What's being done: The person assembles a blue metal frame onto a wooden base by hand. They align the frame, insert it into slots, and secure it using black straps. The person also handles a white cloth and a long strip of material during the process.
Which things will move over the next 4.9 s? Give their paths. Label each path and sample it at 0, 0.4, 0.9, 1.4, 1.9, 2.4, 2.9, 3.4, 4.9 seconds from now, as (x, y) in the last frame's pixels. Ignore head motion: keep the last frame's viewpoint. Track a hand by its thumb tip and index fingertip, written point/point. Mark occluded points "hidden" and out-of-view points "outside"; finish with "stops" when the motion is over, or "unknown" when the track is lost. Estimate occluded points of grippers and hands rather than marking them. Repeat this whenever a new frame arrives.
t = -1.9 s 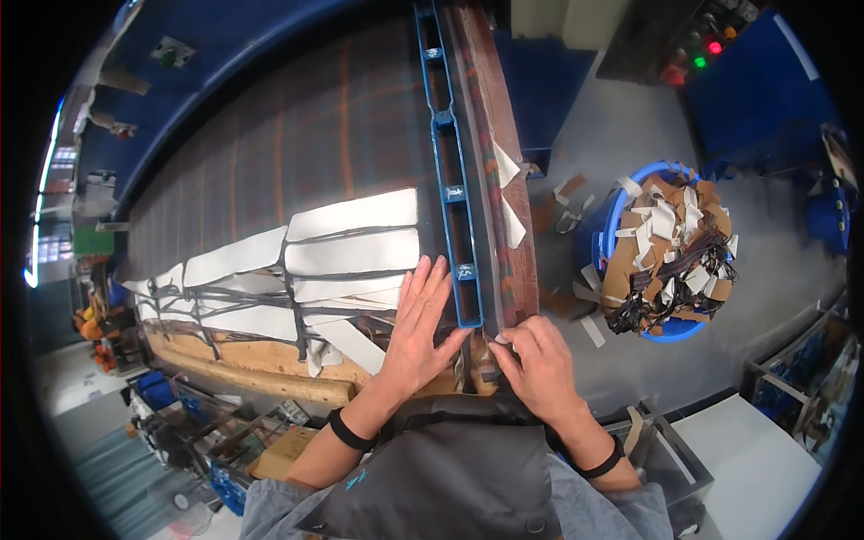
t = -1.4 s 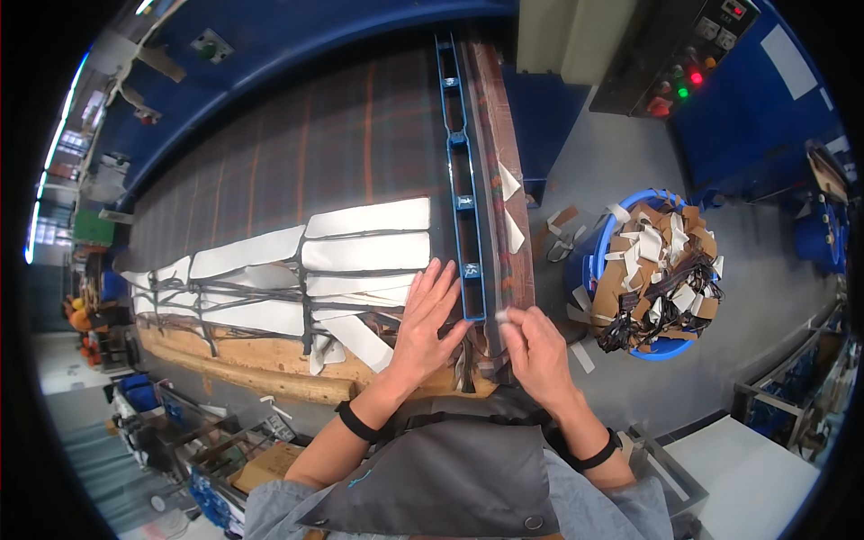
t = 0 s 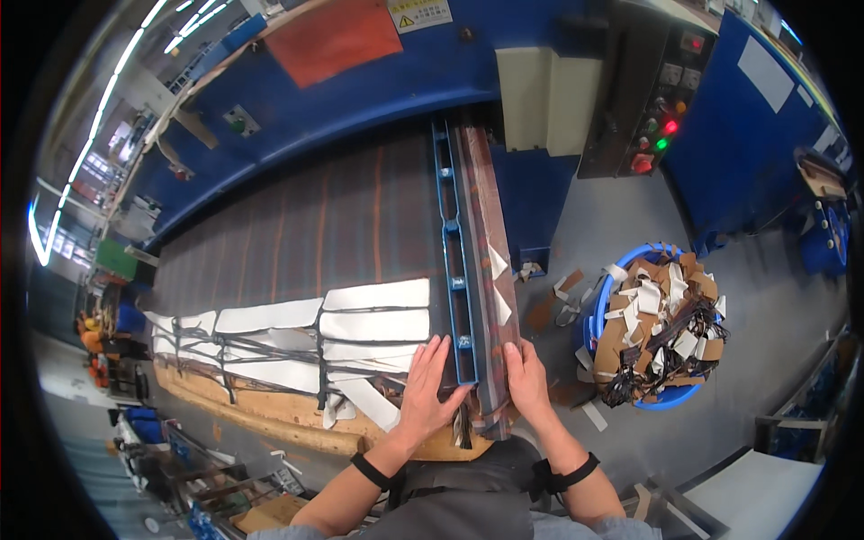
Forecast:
large wooden cutting board: (270, 409) (270, 409) (270, 409) (270, 409) (270, 409) (270, 409) (274, 412) (279, 415) (254, 449)
dark plaid fabric sheet: (311, 243) (311, 243) (311, 243) (311, 243) (311, 243) (311, 243) (310, 248) (296, 254) hidden
left hand: (465, 385)/(446, 342) (463, 405)/(445, 360) (461, 424)/(443, 375) (458, 422)/(443, 370) (458, 414)/(448, 365) (464, 399)/(454, 353) (407, 400)/(404, 371) (358, 416)/(357, 413) (330, 436)/(326, 437)
right hand: (509, 344)/(511, 340) (508, 367)/(512, 361) (505, 384)/(513, 378) (507, 382)/(512, 373) (512, 374)/(513, 370) (521, 356)/(515, 367) (521, 340)/(518, 344) (523, 317)/(518, 325) (192, 443)/(206, 413)

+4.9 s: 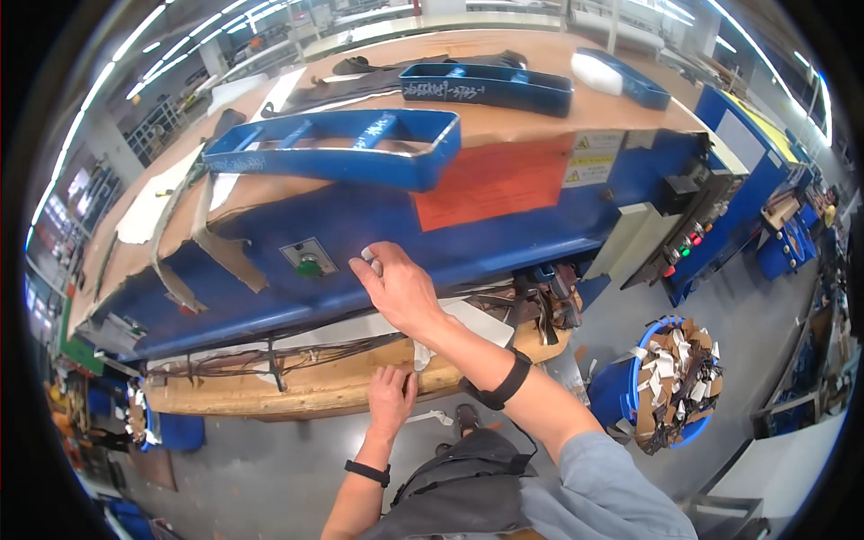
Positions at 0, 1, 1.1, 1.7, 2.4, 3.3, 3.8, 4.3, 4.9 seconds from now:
long narrow blue metal cutting die: (514, 232) (514, 232) (514, 232) (514, 232) (514, 232) (514, 232) (514, 232) (554, 344) (577, 318)
large wooden cutting board: (324, 385) (267, 374) (267, 374) (267, 374) (324, 365) (355, 435) (389, 537) stops
dark plaid fabric sheet: hidden hidden hidden hidden hidden (369, 304) (383, 367) stops
left hand: (412, 377)/(409, 376) (122, 337)/(123, 335) (122, 344)/(122, 340) (345, 371)/(340, 378) (357, 368)/(352, 374) (367, 441)/(364, 450) (520, 465)/(510, 438) (587, 481)/(576, 439) (588, 466)/(573, 425)
right hand: (356, 264)/(371, 259) (315, 279)/(331, 283) (316, 281)/(330, 285) (329, 282)/(339, 284) (400, 368)/(403, 359) (430, 454)/(431, 436) (609, 420)/(610, 410) (588, 471)/(604, 434) (586, 451)/(605, 410)

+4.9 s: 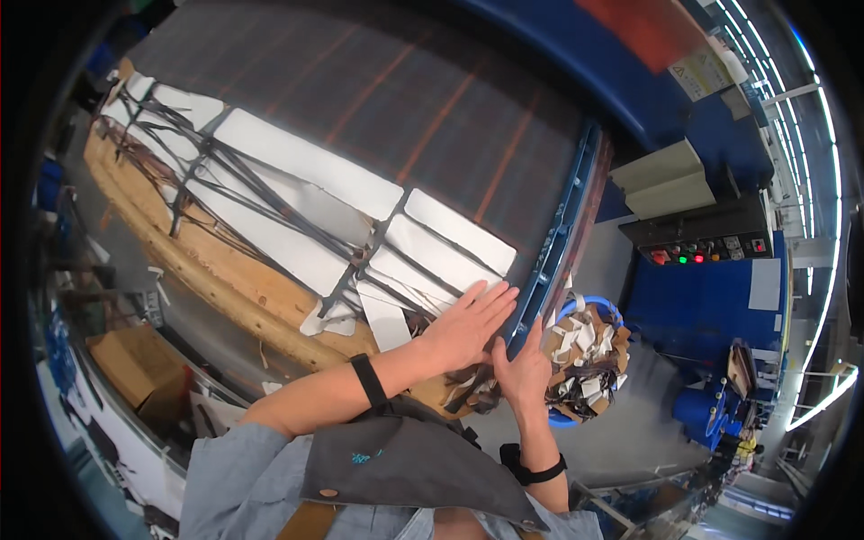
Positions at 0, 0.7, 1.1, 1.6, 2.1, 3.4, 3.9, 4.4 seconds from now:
long narrow blue metal cutting die: (562, 229) (568, 234) (562, 234) (555, 231) (566, 233) (571, 240) (587, 237) (624, 252)
left hand: (493, 357)/(514, 300) (484, 368)/(517, 313) (496, 353)/(534, 309) (509, 371)/(494, 343) (515, 369)/(509, 350) (533, 374)/(533, 355) (558, 385)/(554, 368) (580, 301)/(576, 255)
right hand: (502, 340)/(545, 314) (509, 351)/(549, 324) (498, 347)/(545, 321) (518, 340)/(556, 299) (529, 340)/(548, 265) (553, 241)/(591, 230) (588, 232)/(602, 227) (628, 259)/(626, 247)

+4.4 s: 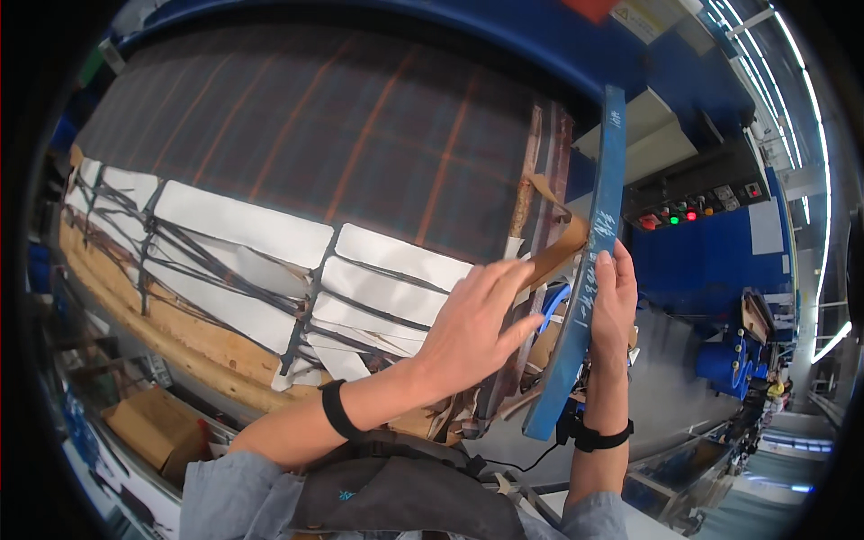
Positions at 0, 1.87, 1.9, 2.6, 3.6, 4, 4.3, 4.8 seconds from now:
long narrow blue metal cutting die: (602, 236) (607, 337) (597, 328) (509, 284) (532, 294) (520, 299) (525, 289) (518, 297)
left hand: (538, 324)/(528, 268) (547, 443)/(546, 439) (542, 437)/(539, 436) (438, 376)/(447, 388) (462, 390)/(476, 398) (458, 390)/(466, 384) (457, 383)/(464, 385) (469, 386)/(469, 383)
right hand: (603, 253)/(601, 235) (589, 361)/(615, 336) (581, 353)/(607, 327) (493, 356)/(526, 319) (449, 477)/(473, 455) (436, 475)/(499, 396) (425, 454)/(492, 379) (490, 389)/(521, 356)

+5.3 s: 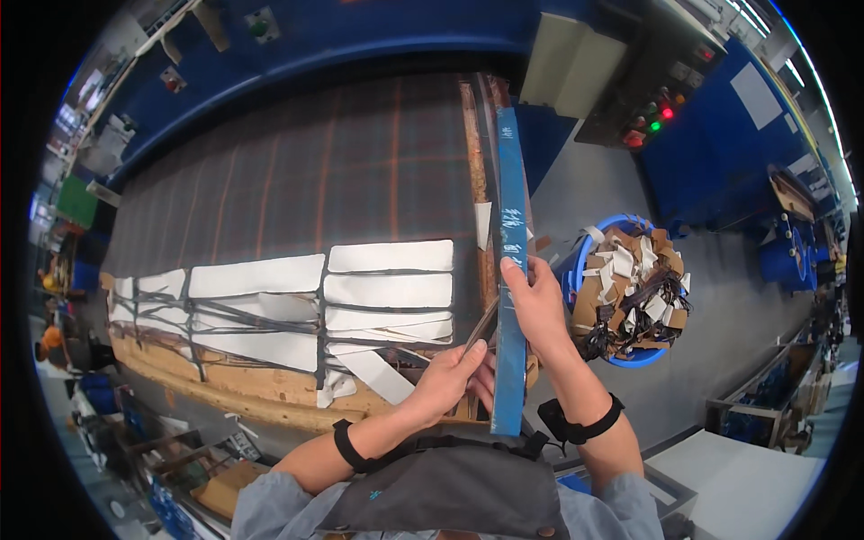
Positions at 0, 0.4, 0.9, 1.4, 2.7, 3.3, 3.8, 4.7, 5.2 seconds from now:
long narrow blue metal cutting die: (513, 232) (545, 237) (526, 237) (550, 259) (505, 228) stops
bundle of long plaid fabric and paper strips: (483, 324) (493, 314) (502, 312) (451, 257) (349, 314) (352, 325) (417, 352) (487, 348) (496, 348)
left hand: (482, 344)/(496, 369) (465, 346)/(476, 375) (509, 329)/(508, 279) (423, 296)/(429, 293) (321, 341)/(348, 332) (325, 357)/(350, 346) (358, 433)/(385, 435) (367, 421)/(384, 428) (367, 421)/(384, 427)
right hand: (506, 260)/(515, 261) (542, 277)/(539, 270) (525, 307)/(528, 283) (553, 319)/(549, 302) (494, 269)/(524, 239) (499, 299)/(525, 268) (442, 274)/(429, 277) (516, 314)/(522, 304) (531, 319)/(534, 306)

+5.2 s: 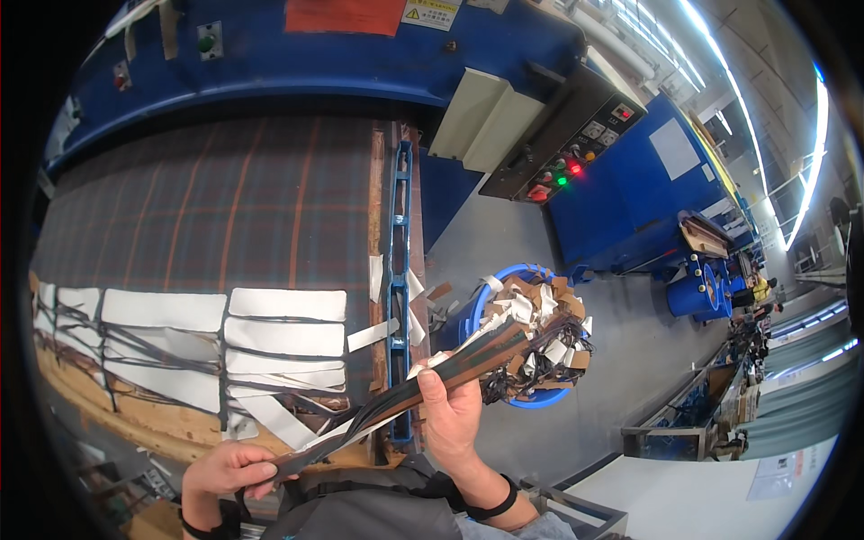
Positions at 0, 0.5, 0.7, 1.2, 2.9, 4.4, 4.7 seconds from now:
bundle of long plaid fabric and paper strips: (391, 401) (392, 411) (390, 412) (387, 417) (374, 416) (375, 434) (392, 449)
left hand: (272, 469)/(290, 475) (284, 468)/(286, 478) (281, 466)/(282, 475) (285, 463)/(288, 470) (293, 456)/(294, 444) (292, 455)/(284, 468) (305, 473)/(299, 491)
right hand: (423, 374)/(426, 361) (455, 358)/(442, 357) (461, 359)/(437, 345) (486, 385)/(420, 361) (537, 328)/(508, 313) (566, 342)/(544, 336) (581, 340)/(563, 323)

